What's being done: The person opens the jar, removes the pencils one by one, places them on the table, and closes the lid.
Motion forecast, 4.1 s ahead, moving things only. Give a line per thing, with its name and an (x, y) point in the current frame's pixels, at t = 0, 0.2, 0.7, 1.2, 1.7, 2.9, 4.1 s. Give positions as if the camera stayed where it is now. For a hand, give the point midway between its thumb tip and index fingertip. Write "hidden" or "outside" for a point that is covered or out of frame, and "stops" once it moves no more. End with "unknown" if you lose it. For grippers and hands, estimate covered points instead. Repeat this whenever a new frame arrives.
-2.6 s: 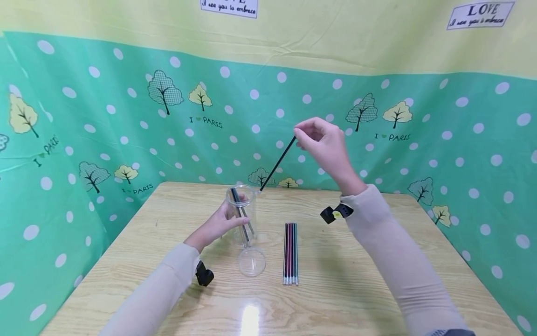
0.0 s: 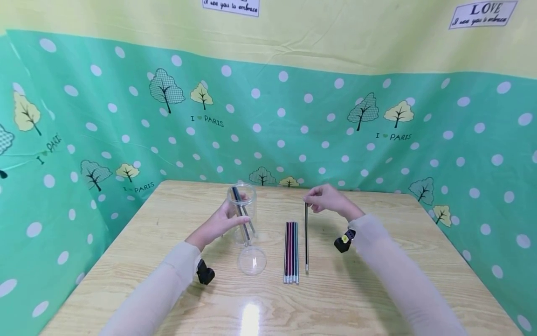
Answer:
black pencil with yellow stripes: (306, 237) (305, 243) (303, 250) stops
right hand: (302, 201) (302, 207) (301, 217) (298, 223) (295, 225) (296, 220) (274, 196)

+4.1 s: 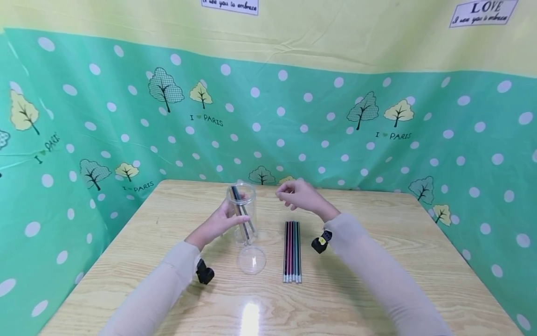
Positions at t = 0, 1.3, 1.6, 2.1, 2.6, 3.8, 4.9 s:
right hand: (274, 195) (241, 190) (235, 191) (232, 190) (229, 191) (231, 193) (239, 182)

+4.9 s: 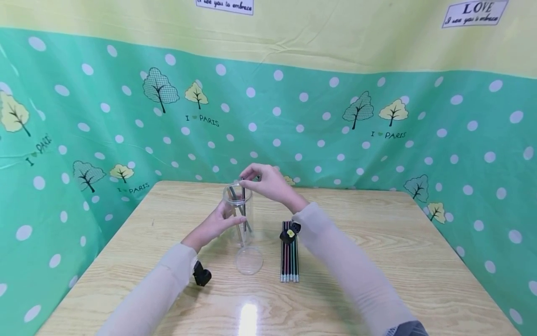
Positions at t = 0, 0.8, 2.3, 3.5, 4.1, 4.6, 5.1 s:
dark blue striped pencil: (244, 208) (248, 191) (268, 165) (285, 172) (297, 192) (302, 213) (304, 228)
right hand: (236, 182) (244, 164) (281, 138) (291, 142) (298, 156) (299, 177) (299, 194)

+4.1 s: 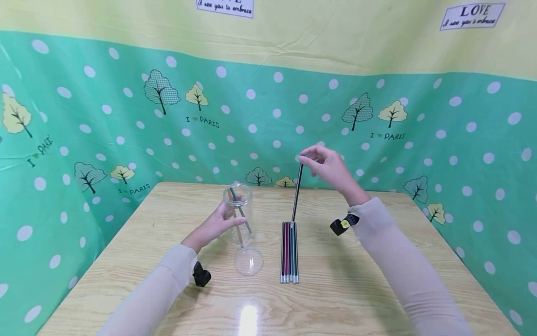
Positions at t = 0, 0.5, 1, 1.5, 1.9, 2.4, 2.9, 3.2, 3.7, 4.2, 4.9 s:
dark blue striped pencil: (297, 192) (301, 213) (304, 229) (303, 240) (302, 247) (301, 251) stops
right hand: (298, 157) (299, 178) (299, 194) (298, 208) (298, 216) (295, 224) (295, 225) (294, 225) (294, 225) (295, 224) (290, 209)

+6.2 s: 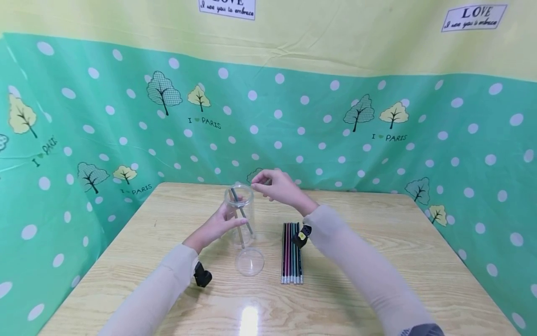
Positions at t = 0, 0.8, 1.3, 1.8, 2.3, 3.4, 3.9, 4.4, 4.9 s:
teal pencil: (243, 212) (243, 212) (243, 212) (243, 212) (244, 212) (244, 213) (246, 206) (249, 199) (254, 184)
right hand: (248, 187) (233, 189) (230, 191) (230, 192) (230, 193) (231, 192) (238, 180) (246, 171) (262, 158)

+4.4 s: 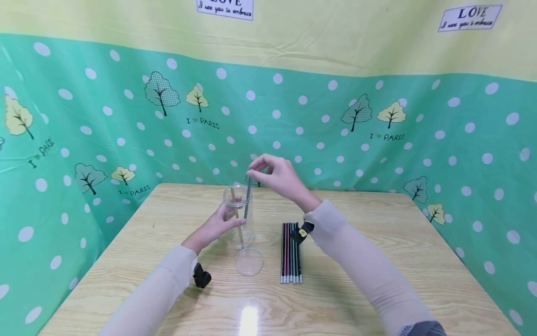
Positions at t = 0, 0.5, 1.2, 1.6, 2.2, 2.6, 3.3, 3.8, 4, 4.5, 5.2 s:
teal pencil: (248, 199) (253, 184) (264, 173) (272, 166) (284, 174) (295, 182) (304, 205) (307, 219) (307, 225) (306, 240) (304, 251)
right hand: (245, 172) (260, 158) (281, 145) (289, 139) (297, 141) (299, 145) (299, 168) (302, 183) (303, 190) (303, 206) (300, 222)

